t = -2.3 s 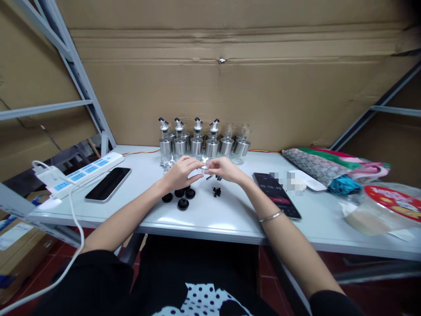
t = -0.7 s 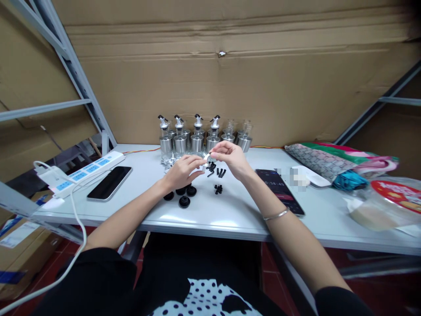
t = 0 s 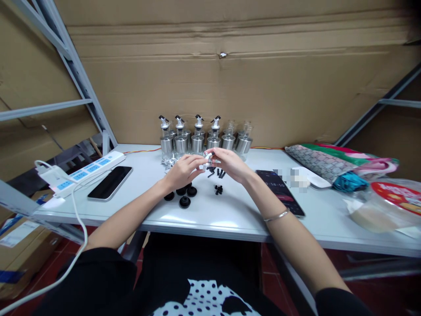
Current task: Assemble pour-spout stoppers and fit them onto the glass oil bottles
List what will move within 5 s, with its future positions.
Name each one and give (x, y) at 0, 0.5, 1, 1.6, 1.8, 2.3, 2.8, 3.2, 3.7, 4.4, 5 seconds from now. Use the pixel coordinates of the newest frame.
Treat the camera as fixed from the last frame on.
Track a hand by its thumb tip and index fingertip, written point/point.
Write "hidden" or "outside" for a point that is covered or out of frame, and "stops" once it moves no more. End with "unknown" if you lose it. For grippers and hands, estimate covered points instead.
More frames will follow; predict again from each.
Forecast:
silver pour spout: (207, 159) (207, 160) (205, 158) (212, 158) (211, 158) (211, 158) (208, 158) (213, 152) (214, 151) (210, 152) (209, 156)
small black spout cap: (210, 154) (211, 158) (210, 154) (216, 150) (216, 150) (214, 150) (212, 151) (219, 146) (221, 145) (217, 148) (214, 152)
round black stopper: hidden hidden hidden (185, 175) (185, 175) (184, 174) (199, 166) (204, 164) (205, 163) (203, 157) (202, 158)
left hand: (204, 171)/(207, 163) (205, 173)/(209, 165) (202, 169)/(206, 159) (184, 155)/(188, 152) (182, 161)/(185, 163) (183, 170)/(182, 173) (196, 163)/(194, 164) (200, 164)/(201, 161) (201, 168)/(201, 164) (200, 162)/(199, 153) (201, 165)/(207, 151)
right hand: (212, 149)/(208, 154) (210, 150)/(207, 158) (211, 150)/(206, 156) (215, 144)/(211, 153) (215, 144)/(211, 152) (214, 146)/(211, 153) (212, 147)/(208, 153) (219, 140)/(213, 147) (220, 138)/(215, 146) (214, 144)/(213, 149) (212, 148)/(210, 153)

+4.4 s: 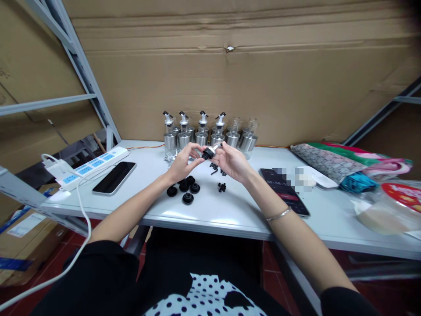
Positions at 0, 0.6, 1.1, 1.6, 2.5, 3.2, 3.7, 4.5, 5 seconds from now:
silver pour spout: (214, 149) (213, 152) (212, 153) (212, 153) (206, 154) (203, 162) (203, 163) (203, 167) (203, 167)
round black stopper: (208, 154) (206, 155) (206, 156) (206, 156) (201, 159) (203, 157) (203, 158) (203, 162) (203, 162)
left hand: (204, 159)/(203, 150) (205, 161)/(212, 148) (204, 161)/(210, 151) (203, 160)/(209, 151) (204, 161)/(209, 152) (204, 161)/(197, 164) (204, 163)/(196, 166) (201, 168)/(196, 168) (202, 167)/(199, 170)
right hand: (218, 141)/(218, 146) (217, 145)/(215, 150) (216, 147)/(213, 150) (216, 146)/(211, 151) (210, 152)/(210, 151) (205, 162)/(206, 155) (205, 163)/(204, 156) (206, 167)/(204, 160) (206, 167)/(200, 159)

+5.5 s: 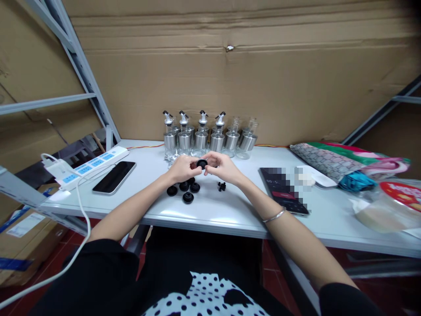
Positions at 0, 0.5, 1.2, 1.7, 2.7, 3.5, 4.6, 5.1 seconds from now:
silver pour spout: (203, 169) (202, 170) (202, 168) (203, 160) (199, 160) stops
round black stopper: (202, 163) (201, 164) (202, 161) (203, 156) (193, 167) hidden (196, 169) (196, 167)
black spout lever: hidden hidden hidden (214, 172) (215, 171) (210, 159) (205, 156) (203, 154)
left hand: (199, 169)/(196, 172) (197, 170)/(192, 172) (200, 166)/(195, 169) (204, 162)/(200, 157) (194, 168)/(197, 165) (202, 159)/(205, 154) (206, 159)/(199, 157) (205, 158)/(199, 151)
right hand: (207, 170)/(201, 162) (207, 169)/(202, 163) (203, 167)/(203, 160) (205, 160)/(205, 153) (219, 171)/(214, 172) (213, 162)/(207, 160) (205, 158)/(210, 158) (206, 158)/(208, 155)

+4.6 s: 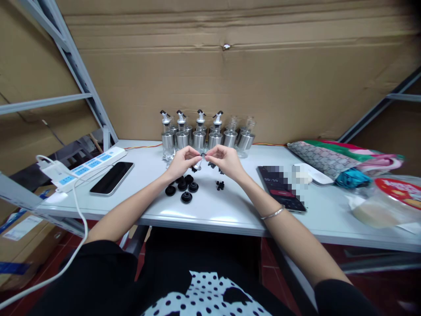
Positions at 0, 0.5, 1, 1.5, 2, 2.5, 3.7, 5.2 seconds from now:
silver pour spout: (197, 162) (197, 161) (198, 162) (199, 162) (198, 160) (197, 159) (202, 156) (211, 142)
round black stopper: (194, 169) (194, 167) (195, 168) (196, 167) (196, 167) (197, 166) (210, 161) hidden
left hand: (204, 159)/(197, 156) (203, 157)/(197, 151) (204, 158)/(201, 151) (203, 157)/(198, 156) (201, 154)/(195, 154) (198, 150)/(191, 153) (198, 155)/(199, 149) (189, 154)/(190, 146)
right hand: (203, 158)/(208, 157) (204, 158)/(206, 155) (202, 159)/(204, 157) (201, 160)/(203, 157) (201, 162)/(204, 157) (197, 160)/(202, 156) (202, 163)/(201, 151) (207, 147)/(210, 139)

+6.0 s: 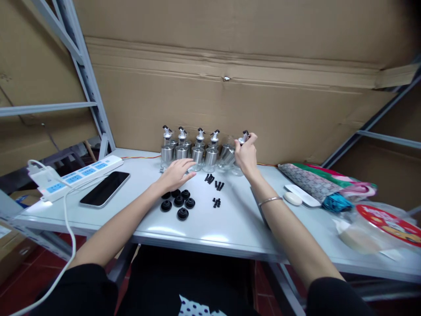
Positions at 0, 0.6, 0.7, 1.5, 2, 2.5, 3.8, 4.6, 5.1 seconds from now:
silver pour spout: (243, 139) (229, 150) (225, 152) (228, 151) (222, 150) (215, 154) (213, 159) (249, 147) (244, 143)
round black stopper: hidden (228, 156) (224, 158) (222, 156) (221, 155) (214, 159) (212, 163) (247, 152) (243, 148)
black spout lever: (246, 133) (234, 142) (230, 144) (232, 143) hidden hidden hidden (251, 140) (246, 137)
steel-sleeved glass oil bottle: (227, 155) (208, 171) (207, 172) (205, 180) (206, 181) (207, 183) (206, 182) (240, 169) (235, 164)
left hand: (195, 173)/(196, 164) (205, 189)/(204, 168) (205, 191)/(204, 173) (205, 198)/(200, 181) (204, 198)/(199, 187) (204, 199)/(199, 187) (204, 198)/(200, 186) (204, 188)/(205, 178) (205, 188)/(206, 180)
right hand: (236, 140)/(245, 133) (218, 154)/(232, 138) (214, 157)/(228, 141) (221, 155)/(229, 139) (219, 161)/(216, 149) (210, 169)/(205, 154) (205, 169)/(203, 158) (241, 155)/(242, 147) (232, 161)/(229, 155)

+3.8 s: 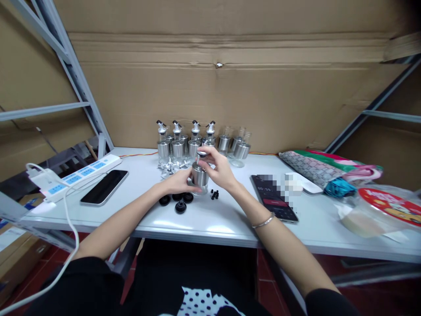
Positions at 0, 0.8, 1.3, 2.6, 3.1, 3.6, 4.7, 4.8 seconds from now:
silver pour spout: (203, 151) (243, 136) (240, 133) (227, 130) stops
round black stopper: (203, 155) (242, 142) (238, 138) (226, 135) stops
black spout lever: hidden (246, 129) (241, 127) (228, 124) stops
steel-sleeved glass oil bottle: (200, 175) (235, 159) (230, 155) (222, 150) stops
silver pour spout: hidden hidden hidden hidden hidden (174, 166) (198, 169) (199, 169)
left hand: (202, 191)/(198, 180) (202, 181)/(203, 172) (202, 181)/(204, 174) (196, 172)/(198, 171) (171, 163)/(174, 164) (174, 168)/(173, 168) (193, 170)/(195, 171) (193, 170)/(195, 170)
right hand: (200, 162)/(197, 152) (237, 146)/(238, 137) (229, 153)/(227, 147) (225, 155)/(231, 140) (231, 151)/(253, 137) (226, 150)/(246, 135) (201, 164)/(199, 168) (200, 164)/(199, 168)

